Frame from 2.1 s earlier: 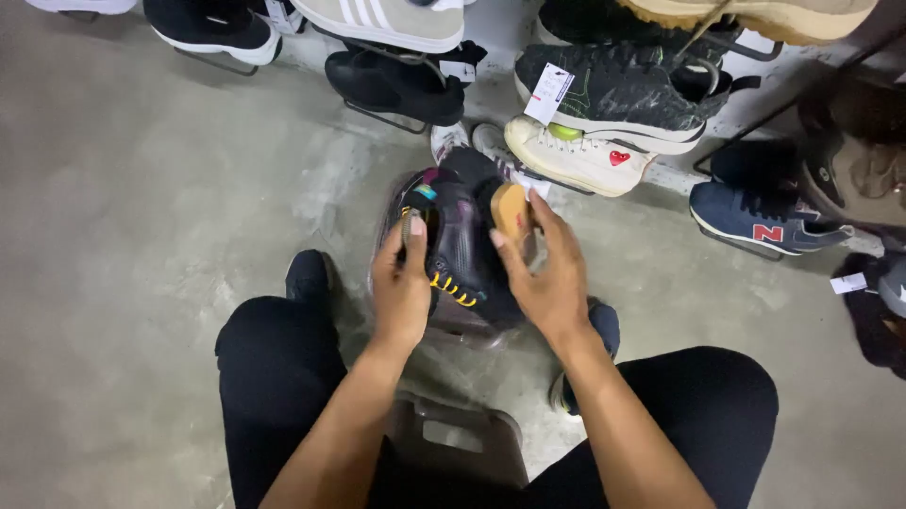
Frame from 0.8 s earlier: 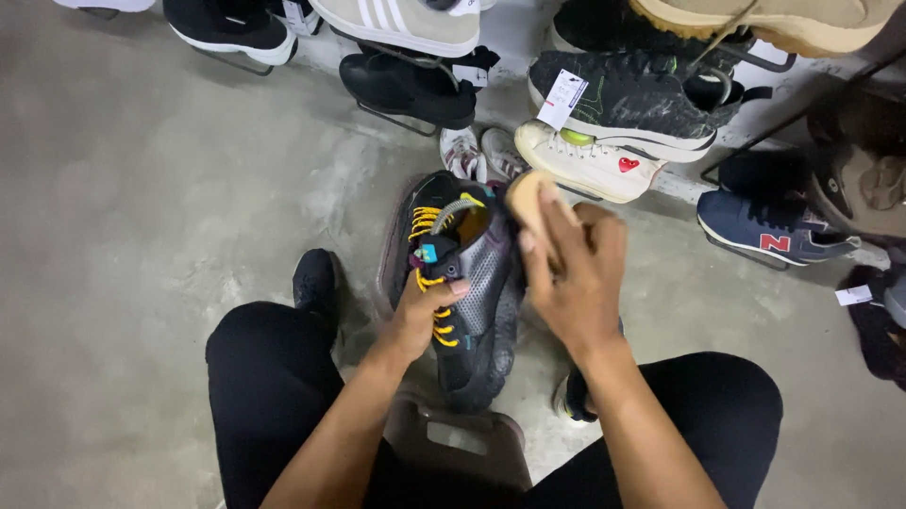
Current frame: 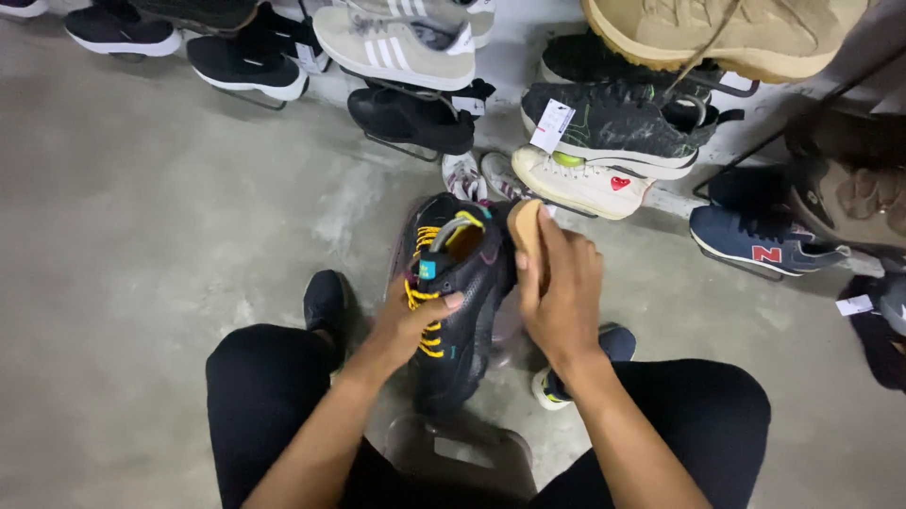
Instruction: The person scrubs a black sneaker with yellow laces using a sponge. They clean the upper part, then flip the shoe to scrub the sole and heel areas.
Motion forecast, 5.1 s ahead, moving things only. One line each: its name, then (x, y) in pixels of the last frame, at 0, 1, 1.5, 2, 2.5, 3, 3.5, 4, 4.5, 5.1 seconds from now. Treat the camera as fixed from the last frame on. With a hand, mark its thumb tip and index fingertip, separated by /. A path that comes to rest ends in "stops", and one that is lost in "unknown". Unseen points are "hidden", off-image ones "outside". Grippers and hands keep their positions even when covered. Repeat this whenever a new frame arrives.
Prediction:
black sneaker with yellow laces: (460, 300) (443, 196) (436, 195) (438, 195) (432, 187) (428, 187) (427, 198) (418, 207) (419, 204) (440, 213)
wooden shoe brush: (528, 240) (480, 152) (490, 128) (463, 155) (442, 201) (442, 200) (473, 172) (482, 153) (476, 167) (449, 177)
left hand: (462, 307)/(463, 269) (452, 150)/(458, 143) (437, 157)/(440, 157) (443, 152)/(448, 145) (436, 143)/(441, 139) (421, 153)/(432, 142) (405, 172)/(419, 155) (386, 176)/(407, 166) (378, 159)/(405, 166) (427, 159)/(444, 165)
right hand: (525, 257)/(542, 211) (481, 176)/(487, 141) (491, 147)/(501, 106) (469, 183)/(471, 139) (450, 229)/(441, 186) (440, 229)/(443, 190) (476, 200)/(485, 164) (488, 180)/(491, 140) (476, 196)/(479, 154) (455, 204)/(454, 157)

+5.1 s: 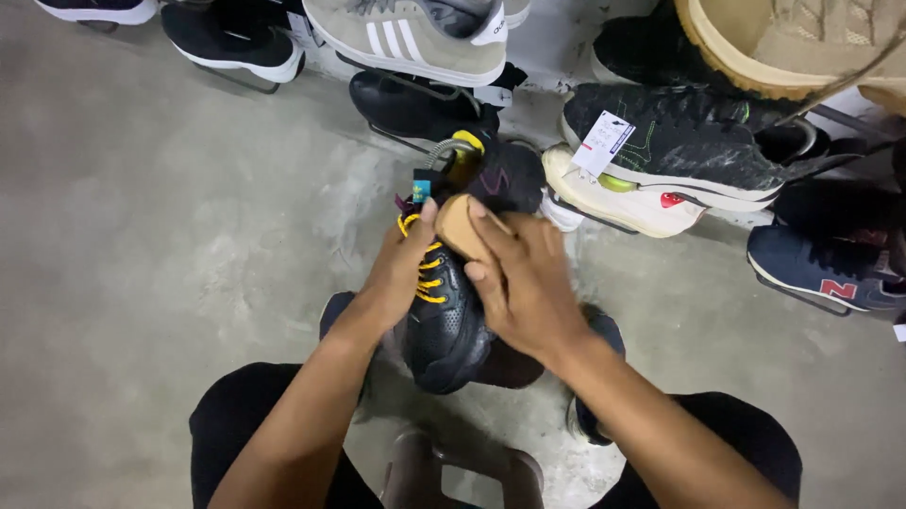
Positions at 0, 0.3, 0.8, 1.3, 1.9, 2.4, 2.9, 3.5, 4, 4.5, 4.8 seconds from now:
black sneaker with yellow laces: (453, 269) (460, 266) (447, 259) (438, 262) (442, 253) (423, 244) (415, 255) (370, 237) (403, 269) (421, 277) (423, 281)
wooden shoe brush: (467, 230) (486, 190) (461, 227) (453, 238) (463, 220) (453, 251) (458, 244) (385, 340) (487, 247) (481, 282) (429, 330)
left hand: (439, 208)/(461, 199) (433, 214)/(439, 209) (430, 215)/(431, 201) (417, 214)/(422, 200) (441, 207)/(438, 186) (414, 191)/(406, 165) (433, 198)/(396, 171) (376, 185)/(313, 163) (402, 250)/(410, 223) (398, 269)/(429, 238) (407, 264)/(438, 233)
right hand: (473, 265)/(474, 206) (490, 229)/(499, 168) (466, 261)/(467, 203) (461, 274)/(459, 220) (472, 259)/(473, 197) (467, 281)/(454, 249) (468, 271)/(467, 222) (390, 358)/(369, 329) (495, 274)/(503, 228) (480, 308)/(484, 272) (436, 350)/(424, 332)

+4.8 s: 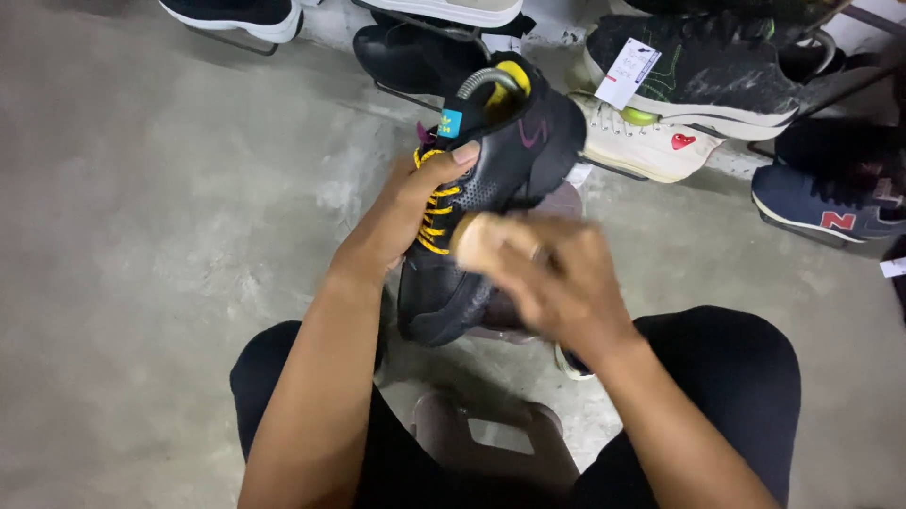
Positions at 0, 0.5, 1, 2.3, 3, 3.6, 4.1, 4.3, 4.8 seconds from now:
black sneaker with yellow laces: (478, 198) (494, 217) (498, 222) (502, 220) (477, 207) (480, 195) (461, 200) (478, 202) (476, 194)
wooden shoe brush: (488, 245) (584, 141) (610, 127) (550, 162) (533, 187) (514, 213) (498, 244) (543, 177) (505, 220)
left hand: (467, 176)/(488, 151) (497, 187)/(506, 161) (498, 203)/(510, 171) (495, 157)/(513, 148) (453, 148)/(477, 156) (471, 161)/(476, 157) (446, 160)/(450, 165) (462, 168)/(468, 173) (448, 140)/(457, 130)
right hand: (497, 264)/(484, 247) (580, 174)/(609, 122) (608, 154)/(636, 106) (546, 194)/(567, 144) (542, 220)/(545, 177) (529, 251)/(519, 204) (511, 274)/(499, 231) (553, 213)/(552, 168) (523, 248)/(508, 212)

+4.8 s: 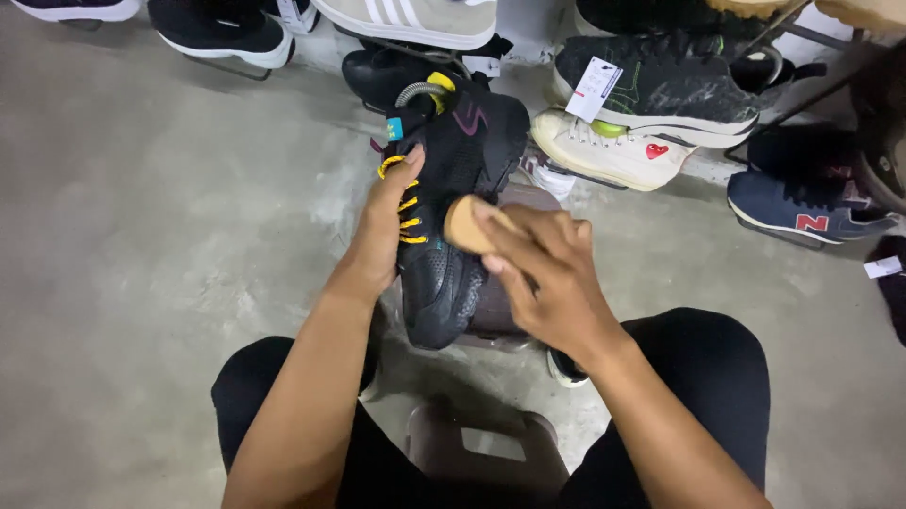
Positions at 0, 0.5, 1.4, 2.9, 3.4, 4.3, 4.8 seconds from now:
black sneaker with yellow laces: (450, 205) (477, 243) (478, 239) (474, 240) (458, 251) (373, 216) (393, 223)
wooden shoe brush: (476, 228) (496, 200) (522, 161) (529, 282) (517, 272) (502, 258) (531, 203)
left hand: (420, 155)/(432, 146) (473, 176)/(467, 178) (477, 185)/(460, 179) (446, 164)/(465, 170) (437, 154)/(507, 209) (283, 200)/(327, 207) (302, 199)/(354, 209)
right hand: (493, 253)/(477, 220) (503, 231)/(504, 185) (524, 192)/(538, 137) (522, 241)/(556, 186) (521, 275)/(527, 210) (489, 265)/(518, 240) (526, 207)/(550, 151)

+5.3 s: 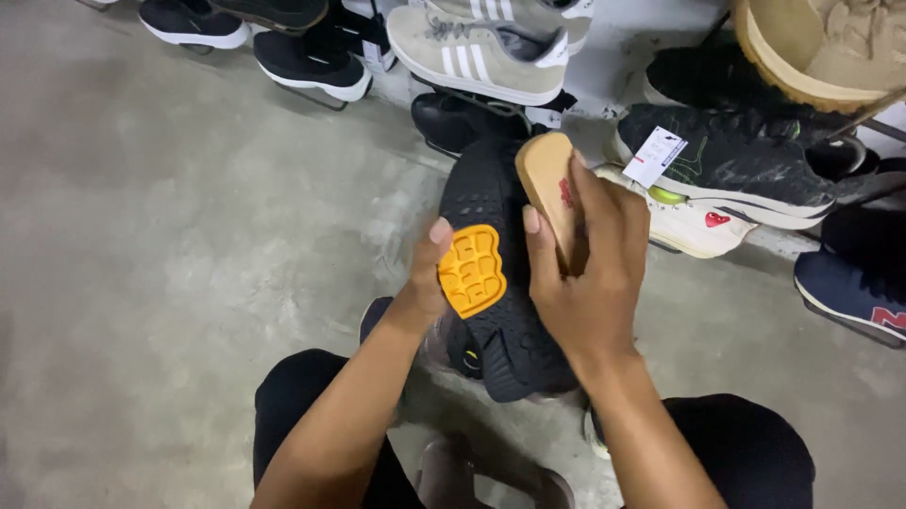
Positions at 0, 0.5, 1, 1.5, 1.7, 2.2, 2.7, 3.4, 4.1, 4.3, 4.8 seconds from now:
black sneaker with yellow laces: (498, 269) (574, 268) (598, 292) (579, 287) (587, 291) (550, 290) (548, 291) (556, 290) (573, 293) (581, 290) (566, 288)
wooden shoe brush: (552, 195) (598, 240) (673, 232) (622, 250) (644, 252) (598, 260) (593, 246) (592, 251) (598, 261) (626, 252) (603, 264)
left hand: (442, 224)/(495, 238) (554, 245)/(580, 195) (591, 268)/(608, 233) (578, 251)/(597, 227) (572, 225)/(615, 232) (525, 241)/(539, 222) (522, 236)/(528, 209) (536, 228)/(562, 212) (554, 233)/(571, 247) (559, 230)/(577, 249) (540, 225)/(567, 239)
right hand: (537, 213)/(582, 161) (585, 270)/(632, 219) (655, 252)/(698, 214) (603, 278)/(650, 231) (623, 271)/(671, 226) (575, 288)/(623, 239) (589, 274)/(620, 230) (580, 279)/(614, 241) (586, 293)/(622, 247) (619, 277)/(646, 235) (600, 293)/(623, 253)

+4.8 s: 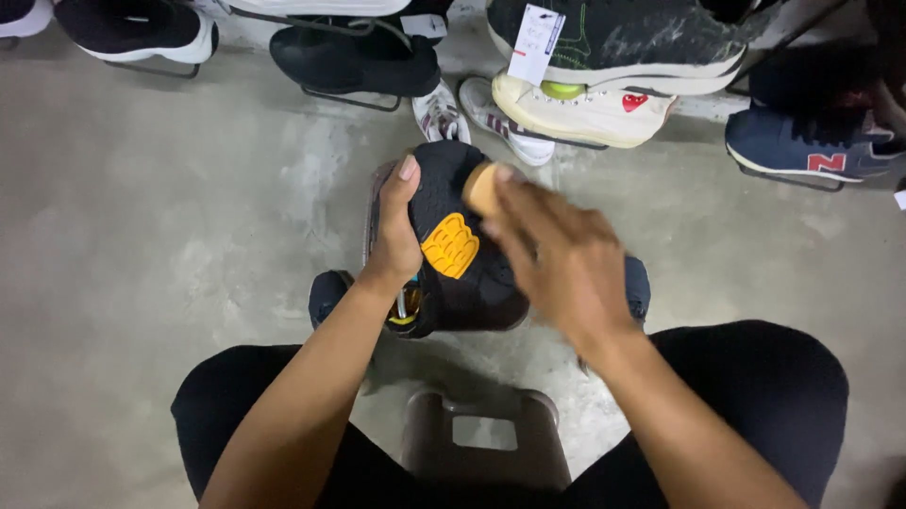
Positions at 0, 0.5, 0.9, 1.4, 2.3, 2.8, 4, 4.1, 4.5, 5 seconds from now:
wooden shoe brush: (486, 194) (483, 210) (448, 255) (486, 229) (458, 270) (469, 248) (501, 231) (524, 232) (485, 254) (461, 282)
left hand: (409, 165)/(449, 172) (411, 169)/(459, 159) (447, 227)/(416, 171) (413, 168)/(436, 161) (427, 184)/(432, 151) (428, 188)/(455, 172) (441, 202)/(461, 174) (441, 193)/(465, 164) (437, 196)/(457, 165) (432, 189)/(412, 159)
right hand: (492, 227)/(502, 175) (487, 246)/(494, 190) (457, 288)/(458, 243) (486, 255)/(496, 218) (461, 304)/(465, 273) (461, 282)/(484, 236) (488, 260)/(524, 205) (507, 250)/(551, 204) (477, 284)/(500, 235) (462, 321)/(475, 273)

